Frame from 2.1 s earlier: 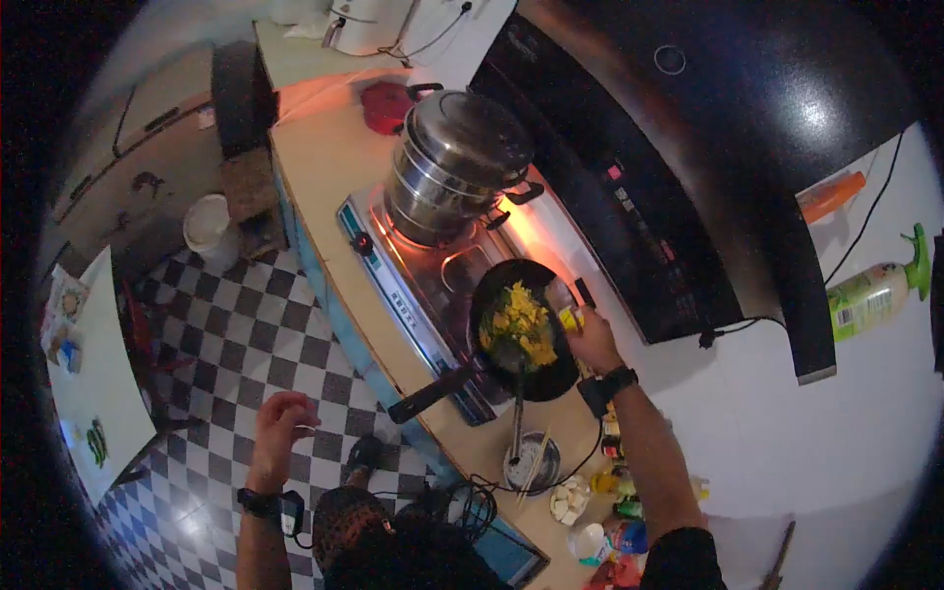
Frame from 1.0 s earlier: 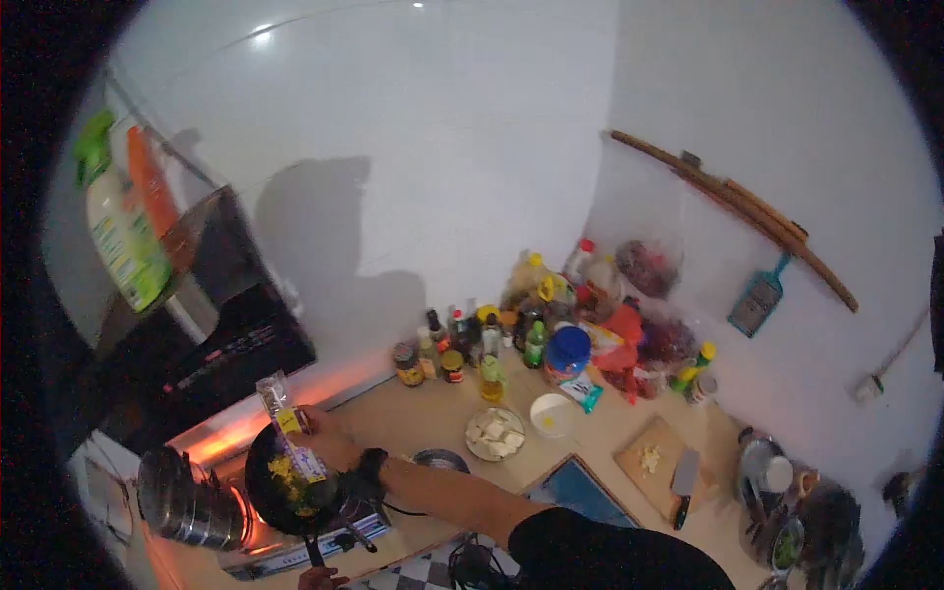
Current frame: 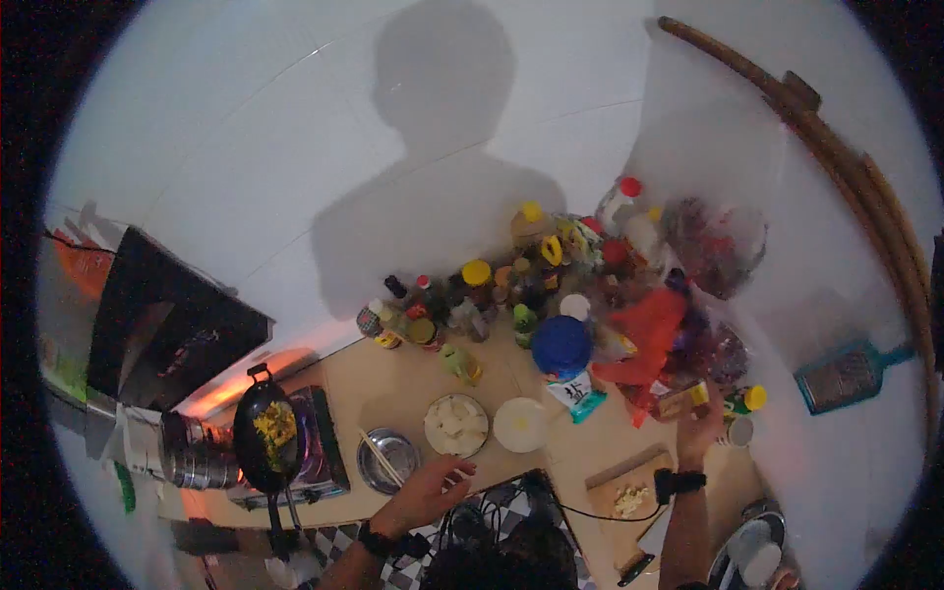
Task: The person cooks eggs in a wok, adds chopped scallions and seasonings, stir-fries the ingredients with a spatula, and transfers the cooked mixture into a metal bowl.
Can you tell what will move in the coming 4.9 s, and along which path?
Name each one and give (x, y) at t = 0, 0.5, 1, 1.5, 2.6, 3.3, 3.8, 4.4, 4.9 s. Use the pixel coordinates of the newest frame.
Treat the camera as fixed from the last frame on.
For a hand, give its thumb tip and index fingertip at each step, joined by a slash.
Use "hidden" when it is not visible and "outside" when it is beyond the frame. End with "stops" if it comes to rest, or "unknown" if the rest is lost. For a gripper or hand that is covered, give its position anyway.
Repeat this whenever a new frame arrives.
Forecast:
small yellow seasoning box: (680, 401) (683, 367) stops
seasoning shaker with yellow lid: (476, 279) (476, 279) (476, 279) (476, 279) (457, 263) (369, 466) (258, 504) (219, 435) (227, 437)
left hand: (469, 486)/(470, 471) (435, 455)/(430, 455) (430, 486)/(428, 488) (429, 481)/(429, 477) (407, 487)/(406, 480) (409, 488)/(378, 451) (305, 541)/(279, 509) (273, 585)/(263, 574) (275, 581)/(267, 570)
right hand: (689, 397)/(707, 383) (567, 369)/(566, 364) (568, 288)/(572, 284) (549, 268)/(556, 261) (464, 276)/(474, 263) (375, 461)/(378, 428) (286, 526)/(282, 482) (243, 437)/(229, 411) (248, 433)/(234, 408)

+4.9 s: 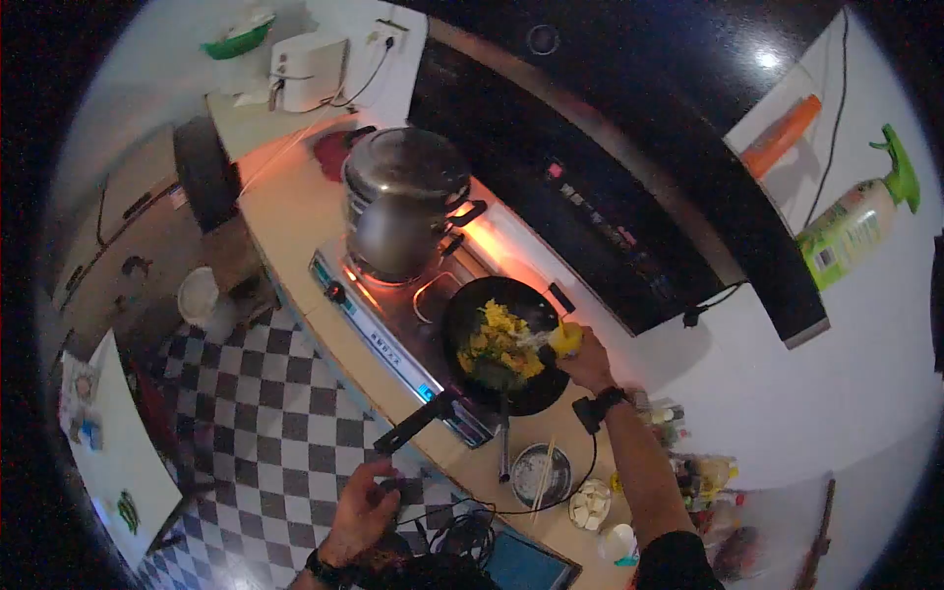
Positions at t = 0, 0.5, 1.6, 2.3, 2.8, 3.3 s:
seasoning shaker with yellow lid: (562, 342) (617, 344) (735, 470) (684, 445) (678, 452) (678, 452)
left hand: (395, 499)/(390, 471) (474, 523)/(471, 492) (703, 509)/(727, 478) (549, 533)/(540, 512) (605, 525)/(602, 508) (613, 532)/(610, 519)
right hand: (558, 357)/(574, 325) (615, 349)/(615, 328) (733, 474)/(750, 462) (687, 449)/(693, 447) (725, 473)/(722, 473) (681, 574)/(680, 574)

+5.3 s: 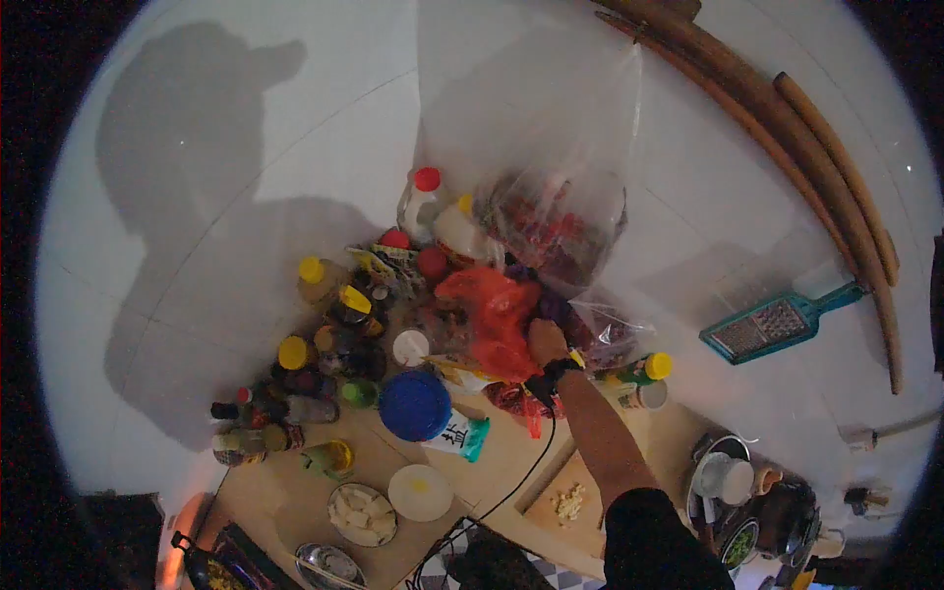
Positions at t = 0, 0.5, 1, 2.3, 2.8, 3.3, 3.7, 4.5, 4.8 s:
red plastic bag: hidden hidden (486, 317) (523, 313) (530, 313) (509, 329) stops
black wok: (211, 571) (211, 571) (211, 571) (211, 571) (211, 571) (211, 571) (211, 571) (231, 588) (232, 588)
long-handled metal spatula: outside outside outside outside outside outside outside outside (208, 560)

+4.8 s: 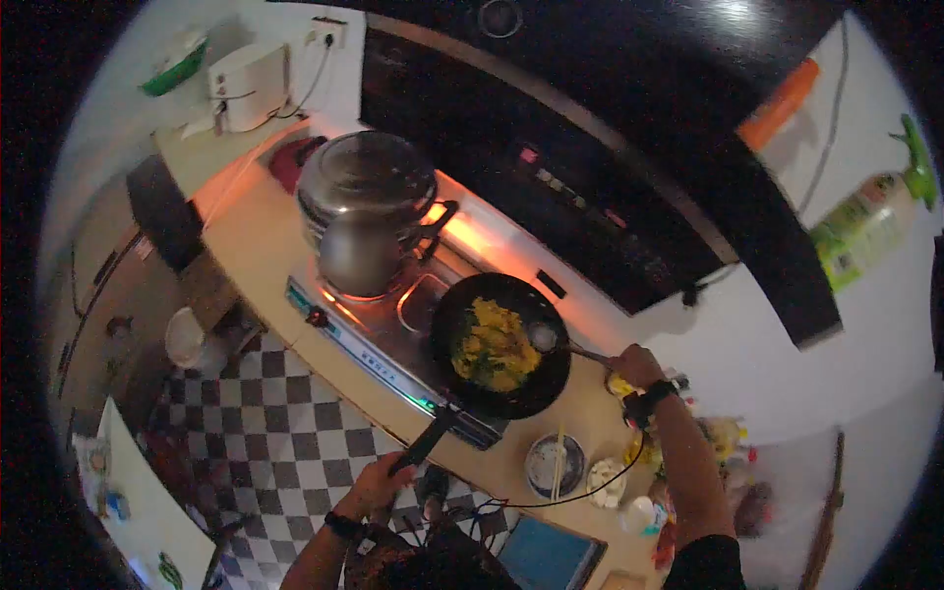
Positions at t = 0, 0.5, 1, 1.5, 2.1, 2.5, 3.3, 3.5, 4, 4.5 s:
long-handled metal spatula: (580, 351) (587, 354) (556, 378) (548, 369) (573, 326) (526, 331) (552, 376) (541, 390) (567, 379) (540, 342)
right hand: (615, 368)/(618, 365) (629, 365)/(630, 363) (597, 404)/(596, 400) (579, 383)/(583, 391) (616, 330)/(622, 331) (569, 339)/(571, 335) (561, 391)/(570, 383) (559, 427)/(562, 416) (584, 404)/(588, 408) (558, 366)/(559, 359)

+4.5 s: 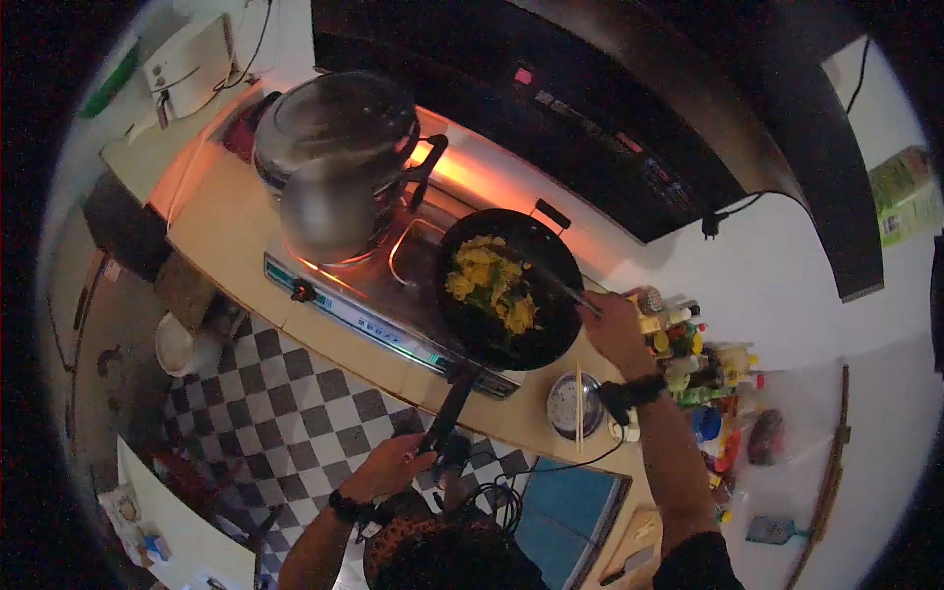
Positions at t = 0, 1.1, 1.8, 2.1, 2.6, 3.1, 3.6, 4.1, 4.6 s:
long-handled metal spatula: (558, 285) (542, 377) (537, 387) stops
left hand: (434, 457)/(433, 447) (434, 454)/(432, 446) (500, 499)/(488, 487) (556, 499)/(543, 489) (583, 499)/(570, 490) (588, 495)/(574, 485) (572, 506)/(557, 497) (563, 520)/(549, 511) (591, 508)/(581, 497)
right hand: (582, 310)/(581, 302) (552, 414)/(560, 388) (676, 477)/(673, 475) (696, 461)/(692, 465) (690, 453)/(687, 452) (713, 431)/(709, 431) (727, 380)/(723, 379) (713, 367)/(713, 368) (744, 369)/(741, 371)

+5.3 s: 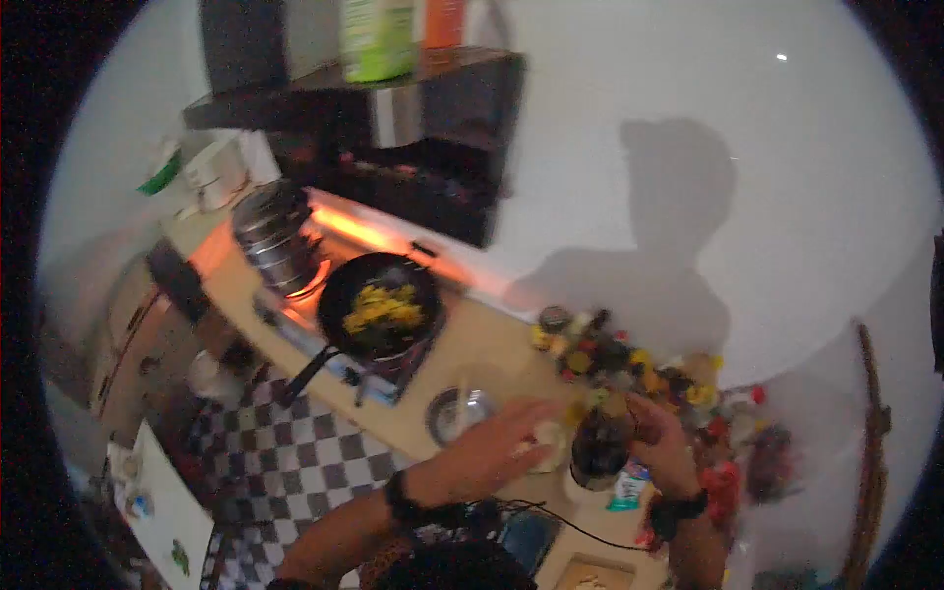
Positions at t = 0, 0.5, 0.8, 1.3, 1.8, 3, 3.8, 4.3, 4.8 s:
large dark soy sauce bottle: (600, 441) (456, 520) (383, 466) (411, 331) (438, 299) (438, 286) (451, 286) (445, 300) (529, 458)
left hand: (544, 454)/(552, 416) (338, 514)/(349, 488) (256, 395)/(274, 380) (212, 396)/(217, 398) (213, 419)/(218, 420) (219, 415)/(224, 417) (221, 414)/(224, 417) (235, 391)/(240, 379) (510, 490)/(557, 468)
right hand: (624, 448)/(625, 398) (392, 516)/(377, 480) (322, 442)/(323, 410) (329, 284)/(334, 265) (364, 253)/(371, 240) (365, 237)/(373, 229) (379, 238)/(386, 232) (407, 278)/(423, 241) (552, 474)/(573, 416)

